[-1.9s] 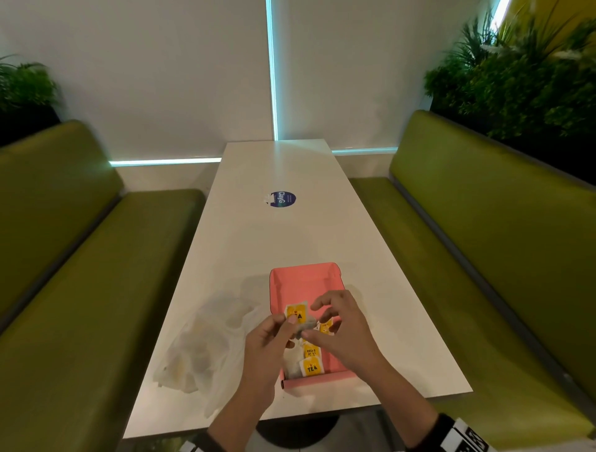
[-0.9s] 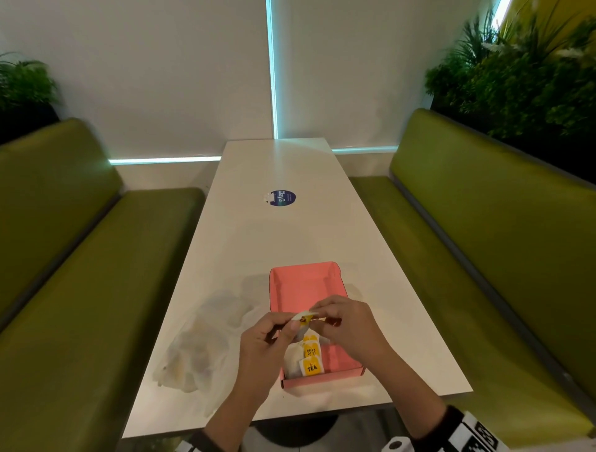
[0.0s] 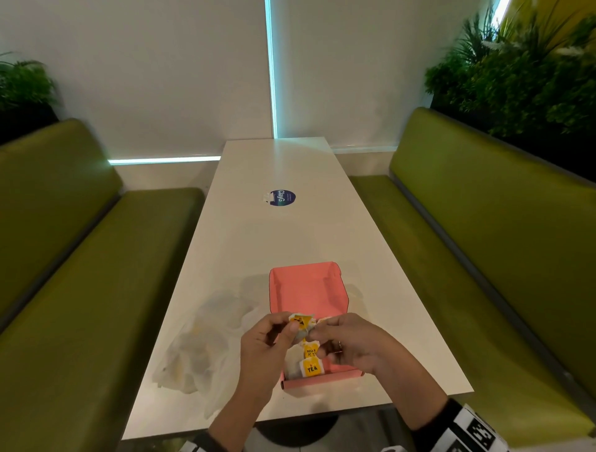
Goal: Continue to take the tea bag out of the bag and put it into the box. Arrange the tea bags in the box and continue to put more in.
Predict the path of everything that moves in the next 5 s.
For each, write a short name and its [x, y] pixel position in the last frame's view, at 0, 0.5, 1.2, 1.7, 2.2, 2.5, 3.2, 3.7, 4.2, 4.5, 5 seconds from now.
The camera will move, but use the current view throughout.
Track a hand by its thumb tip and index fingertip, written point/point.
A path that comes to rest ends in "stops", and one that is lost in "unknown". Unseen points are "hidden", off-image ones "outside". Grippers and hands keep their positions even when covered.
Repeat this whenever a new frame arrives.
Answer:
tea bag with yellow tag: [302, 325] [301, 329] [295, 331] [300, 333] [310, 349] [335, 339] [328, 333] [328, 332] [326, 338] stops
translucent white plastic bag: [203, 349] [203, 349] [203, 349] [203, 349] [203, 349] [203, 349] [203, 349] [203, 349] [208, 354] [203, 362] [209, 350]
left hand: [294, 325]/[296, 320] [290, 327]/[288, 308] [293, 322]/[297, 322] [292, 324]/[296, 317] [315, 346]/[311, 333] [296, 366]/[288, 335] [304, 373]/[280, 336] [293, 360]/[277, 337] [234, 388]/[231, 368] [181, 408]/[190, 357] [185, 401]/[187, 337]
right hand: [306, 338]/[305, 338] [304, 335]/[308, 330] [299, 342]/[303, 332] [301, 343]/[306, 330] [312, 360]/[310, 344] [341, 338]/[340, 336] [329, 328]/[336, 308] [331, 351]/[323, 341] [257, 355]/[246, 359] [235, 353]/[236, 353] [202, 385]/[189, 354]

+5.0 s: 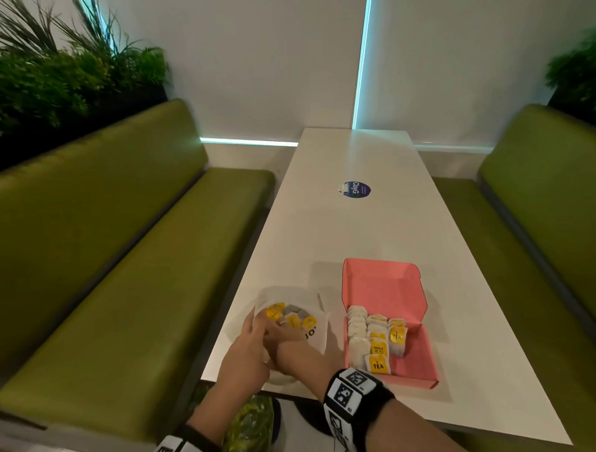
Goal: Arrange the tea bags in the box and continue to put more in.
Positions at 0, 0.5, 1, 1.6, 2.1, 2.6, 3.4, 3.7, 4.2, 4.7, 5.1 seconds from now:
tea bag with yellow tag: hidden hidden hidden hidden [345, 284] [356, 300] [386, 320] [386, 358] [404, 312] [394, 332] [380, 320]
tea bag with yellow tag: hidden hidden hidden hidden hidden hidden [336, 309] [338, 328] [355, 321] hidden hidden
translucent white plastic bag: [289, 322] [287, 322] [291, 331] [290, 328] [310, 323] [311, 311] stops
left hand: [257, 362]/[264, 305] [259, 357]/[257, 303] [273, 356]/[267, 303] [274, 361]/[272, 306] [296, 319]/[301, 310] [351, 292]/[364, 294] [333, 306]/[344, 287] [341, 293]/[344, 318] [382, 318]/[382, 298] [387, 321]/[383, 335] [372, 311]/[369, 324]
right hand: [270, 352]/[260, 321] [282, 340]/[282, 333] [308, 316]/[301, 313] [298, 335]/[294, 335] [342, 291]/[345, 279] [355, 311]/[357, 286] [390, 318]/[393, 312] [388, 348]/[388, 341] [400, 319]/[408, 317] [390, 330]/[398, 320] [408, 329]/[412, 321]

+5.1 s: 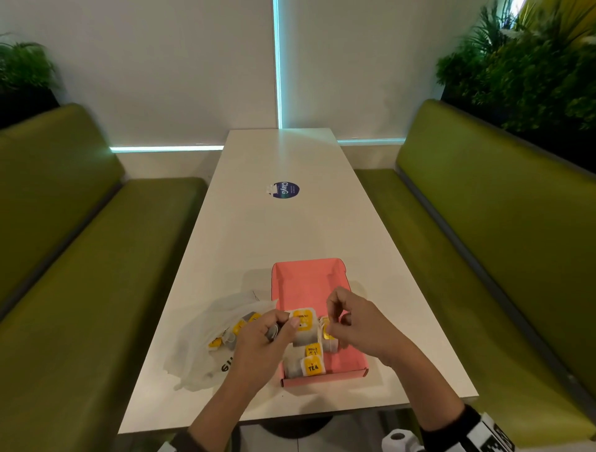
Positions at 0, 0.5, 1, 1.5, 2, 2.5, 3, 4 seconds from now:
tea bag with yellow tag: [303, 325] [305, 324] [300, 323] [304, 319] [305, 318] [301, 318] [300, 315] [323, 331]
left hand: [294, 317]/[293, 332] [303, 324]/[302, 326] [299, 322]/[294, 324] [301, 323]/[302, 318] [297, 320]/[297, 317] [293, 317]/[295, 321] [290, 314]/[293, 320] [315, 352]/[321, 340]
right hand: [331, 328]/[332, 320] [331, 323]/[319, 322] [324, 321]/[310, 321] [309, 323]/[310, 321] [303, 327]/[297, 320] [304, 327]/[302, 314] [308, 326]/[309, 310] [320, 334]/[326, 330]

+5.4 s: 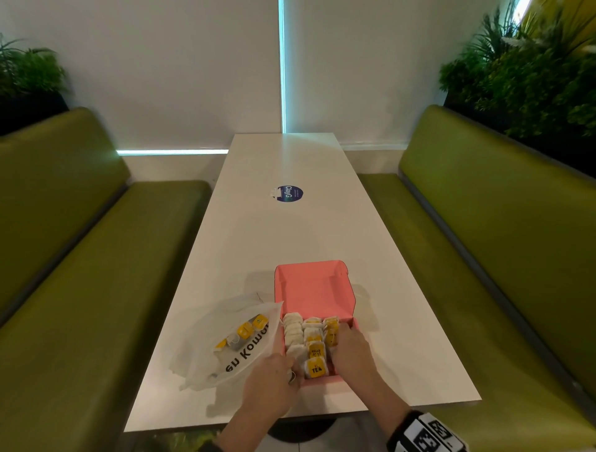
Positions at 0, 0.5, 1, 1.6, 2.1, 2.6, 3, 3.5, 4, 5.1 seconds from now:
tea bag with yellow tag: hidden hidden hidden [298, 336] [303, 337] [305, 343] [318, 368] [311, 369] [315, 336] [319, 321]
left hand: [304, 365]/[302, 362] [306, 368]/[306, 366] [305, 367]/[302, 364] [301, 345]/[294, 309] [320, 360]/[307, 317] [313, 351]/[316, 364] [278, 327]/[289, 321] [308, 353]/[309, 330] [313, 348]/[295, 329] [316, 347]/[314, 348]
right hand: [336, 337]/[335, 328] [330, 337]/[323, 340] [334, 339]/[333, 349] [304, 347]/[303, 329] [316, 331]/[312, 323] [312, 339]/[314, 336] [312, 353]/[317, 355] [313, 352]/[305, 332] [314, 334]/[317, 336] [322, 320]/[323, 323]

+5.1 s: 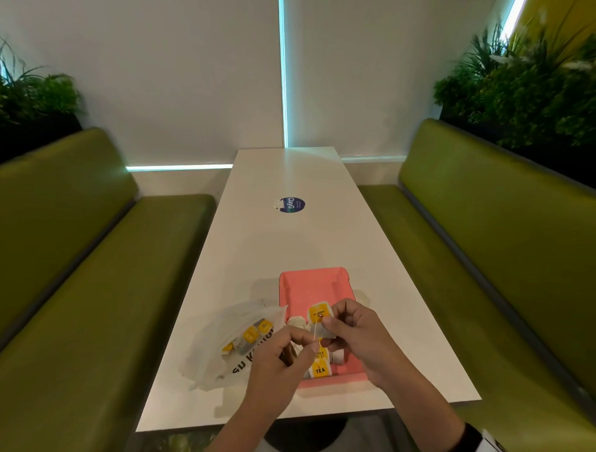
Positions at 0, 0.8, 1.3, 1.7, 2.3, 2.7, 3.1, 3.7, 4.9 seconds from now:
tea bag with yellow tag: [320, 319] [312, 319] [344, 326] [340, 357] [335, 351] [335, 354] [336, 355] stops
tea bag with yellow tag: hidden hidden [287, 362] [296, 377] [296, 378] [297, 376] [305, 345] [316, 339] [319, 324]
left hand: [318, 342]/[316, 343] [314, 330]/[312, 325] [310, 361]/[310, 339] [314, 371]/[308, 368] [311, 368]/[307, 370] [311, 371]/[304, 375] [304, 354]/[306, 324] [309, 337]/[309, 319] [320, 347]/[306, 328]
right hand: [324, 319]/[325, 321] [313, 321]/[313, 320] [337, 332]/[348, 327] [349, 352]/[347, 354] [340, 342]/[339, 330] [336, 355]/[338, 357] [315, 341]/[314, 335] [318, 335]/[321, 328] [322, 324]/[323, 330]

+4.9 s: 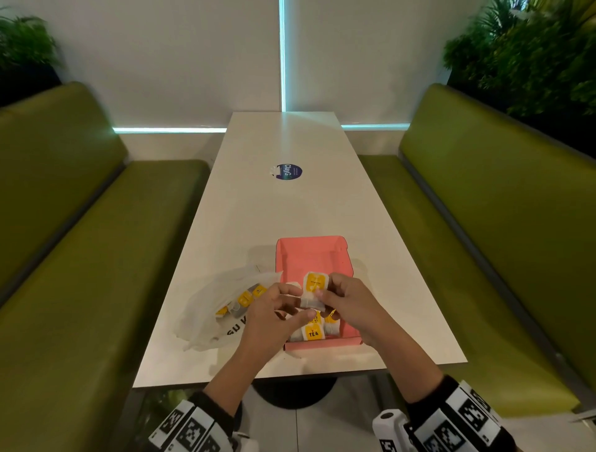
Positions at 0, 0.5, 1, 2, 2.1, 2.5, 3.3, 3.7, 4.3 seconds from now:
tea bag with yellow tag: [314, 289] [310, 285] [309, 285] [323, 297] [334, 299] [337, 319] [329, 319] stops
left hand: [315, 311]/[301, 292] [316, 306]/[298, 284] [309, 296]/[311, 295] [311, 316]/[308, 305] [307, 326]/[308, 314] [309, 335]/[312, 332] [308, 332]/[310, 324] [308, 331]/[305, 317] [307, 329]/[310, 328]
right hand: [317, 289]/[318, 295] [312, 288]/[316, 291] [312, 288]/[315, 289] [314, 308]/[329, 303] [325, 308]/[339, 302] [343, 319]/[336, 313] [334, 306]/[335, 293] [331, 326]/[330, 329] [333, 309]/[333, 319]

